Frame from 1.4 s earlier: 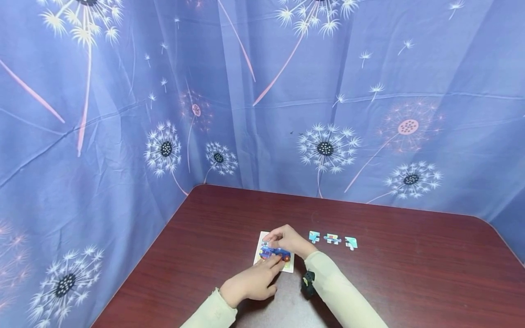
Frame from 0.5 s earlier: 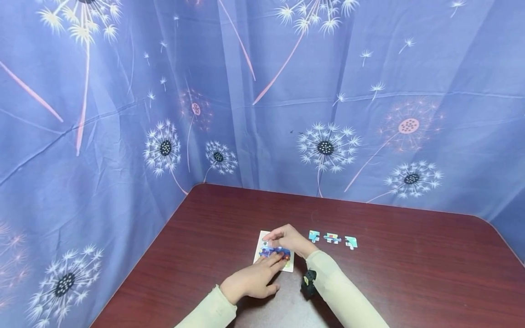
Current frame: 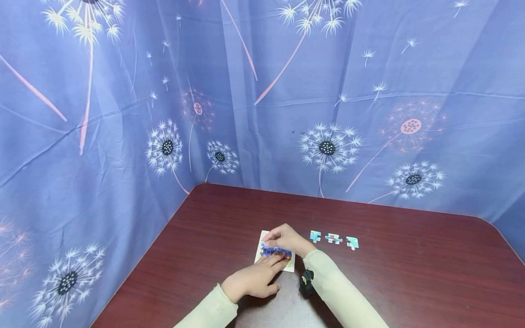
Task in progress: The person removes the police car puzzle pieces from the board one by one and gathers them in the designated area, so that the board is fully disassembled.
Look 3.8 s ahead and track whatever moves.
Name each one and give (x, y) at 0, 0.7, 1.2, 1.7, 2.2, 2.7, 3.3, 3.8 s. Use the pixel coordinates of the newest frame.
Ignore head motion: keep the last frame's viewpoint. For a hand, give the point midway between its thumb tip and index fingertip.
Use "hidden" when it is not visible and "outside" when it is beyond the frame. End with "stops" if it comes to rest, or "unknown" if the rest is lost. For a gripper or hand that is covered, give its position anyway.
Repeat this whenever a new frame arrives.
blue left-edge puzzle piece: (267, 249) (277, 242) (300, 231) (316, 236) (315, 246) (314, 249) stops
right hand: (267, 243) (274, 234) (301, 227) (319, 234) (320, 245) (319, 249) (319, 252) (312, 242)

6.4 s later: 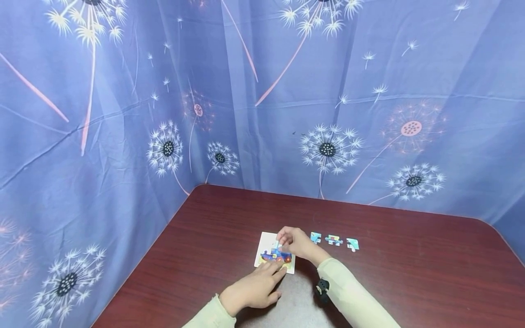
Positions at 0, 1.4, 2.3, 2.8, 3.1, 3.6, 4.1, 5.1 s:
blue center puzzle piece: (276, 251) (314, 245) (332, 257) stops
right hand: (280, 245) (318, 237) (336, 251) (339, 254) (338, 254) (340, 255) (340, 257) (298, 243)

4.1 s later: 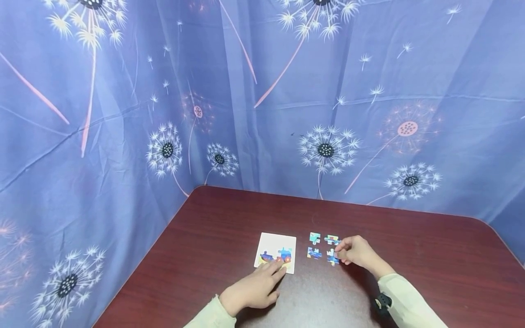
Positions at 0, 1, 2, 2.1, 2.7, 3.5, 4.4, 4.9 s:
light blue right-edge puzzle piece: (285, 253) (285, 253) (285, 253) (285, 252) (285, 252) (299, 244) (341, 245) (352, 256)
right hand: (339, 256) (298, 243) (289, 252) (289, 252) (290, 248) (303, 238) (345, 241) (358, 254)

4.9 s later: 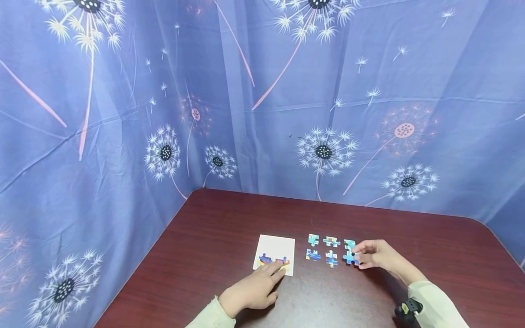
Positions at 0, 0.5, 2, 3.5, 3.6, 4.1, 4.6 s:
right hand: (357, 256) (358, 259) (358, 260) (317, 239) (308, 239) (277, 247) (269, 253)

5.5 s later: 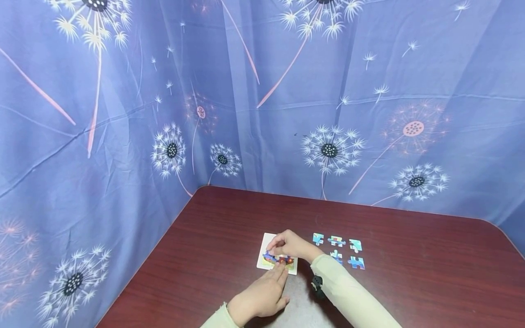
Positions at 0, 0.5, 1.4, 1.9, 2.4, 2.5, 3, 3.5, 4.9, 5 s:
yellow and blue corner puzzle piece: (268, 260) (268, 258) (285, 245) (299, 250) (310, 260) (312, 264) (315, 271) stops
right hand: (271, 252) (271, 254) (288, 241) (303, 244) (315, 254) (316, 256) (319, 265) (319, 266) (312, 256) (311, 255)

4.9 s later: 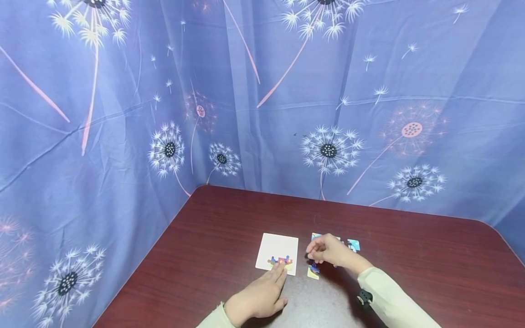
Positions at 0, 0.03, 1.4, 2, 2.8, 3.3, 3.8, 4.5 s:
red, blue and yellow edge puzzle piece: (276, 262) (276, 262) (276, 263) (276, 261) (279, 256) (290, 252) (310, 253) (330, 270)
right hand: (311, 255) (310, 254) (280, 258) (279, 256) (282, 251) (294, 246) (314, 249) (335, 263)

